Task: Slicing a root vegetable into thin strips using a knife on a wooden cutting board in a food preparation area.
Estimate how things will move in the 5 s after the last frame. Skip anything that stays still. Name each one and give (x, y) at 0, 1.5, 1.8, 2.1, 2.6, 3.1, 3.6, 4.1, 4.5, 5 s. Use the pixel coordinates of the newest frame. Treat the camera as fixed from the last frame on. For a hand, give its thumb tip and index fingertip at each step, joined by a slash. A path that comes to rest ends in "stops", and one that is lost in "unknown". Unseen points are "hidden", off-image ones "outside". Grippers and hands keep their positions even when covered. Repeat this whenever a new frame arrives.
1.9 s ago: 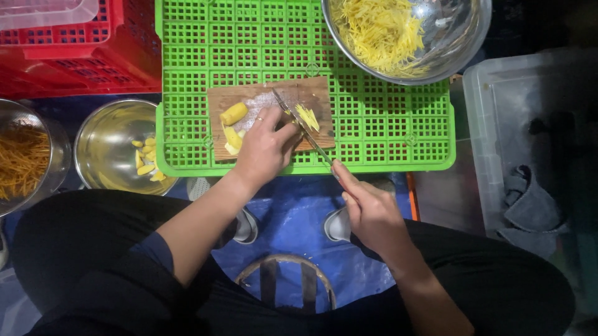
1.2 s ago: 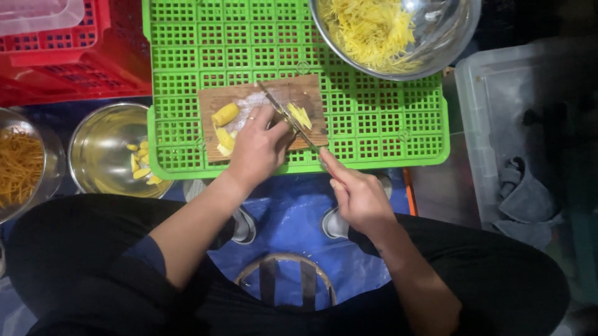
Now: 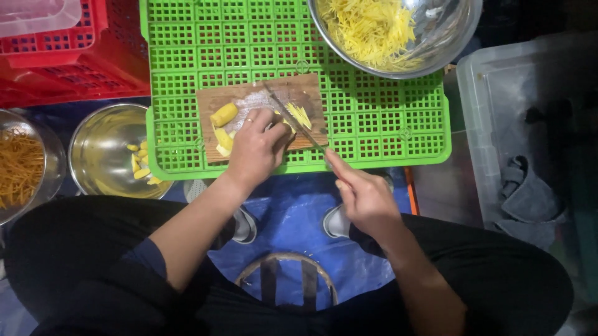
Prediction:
knife with red handle: (305, 133) (299, 136) (297, 142) (297, 144) (296, 144) (298, 142) (294, 143) stops
right hand: (338, 181)/(322, 149) (328, 191)/(314, 155) (325, 195)/(318, 160) (322, 197)/(313, 164) stops

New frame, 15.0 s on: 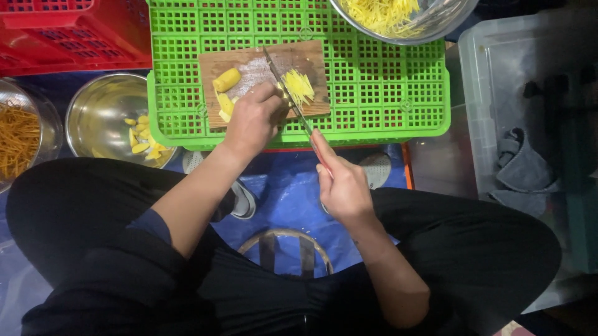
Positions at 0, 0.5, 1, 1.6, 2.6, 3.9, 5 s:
right hand: (320, 166)/(313, 129) (316, 155)/(307, 118) (324, 164)/(315, 127) (322, 167)/(313, 130) (324, 166)/(315, 131) (320, 162)/(312, 125) (324, 165)/(313, 131)

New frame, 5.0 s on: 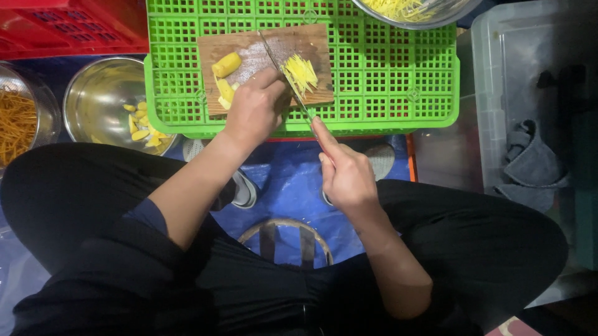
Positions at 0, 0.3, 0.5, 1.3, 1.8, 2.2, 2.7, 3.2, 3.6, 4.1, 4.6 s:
right hand: (326, 156)/(315, 121) (325, 152)/(313, 116) (326, 157)/(316, 118) (326, 153)/(319, 115) (324, 152)/(315, 113) (324, 152)/(315, 114) (323, 148)/(311, 109) (323, 150)/(313, 111) (325, 149)/(318, 109) (329, 148)/(322, 109) (327, 152)/(317, 114)

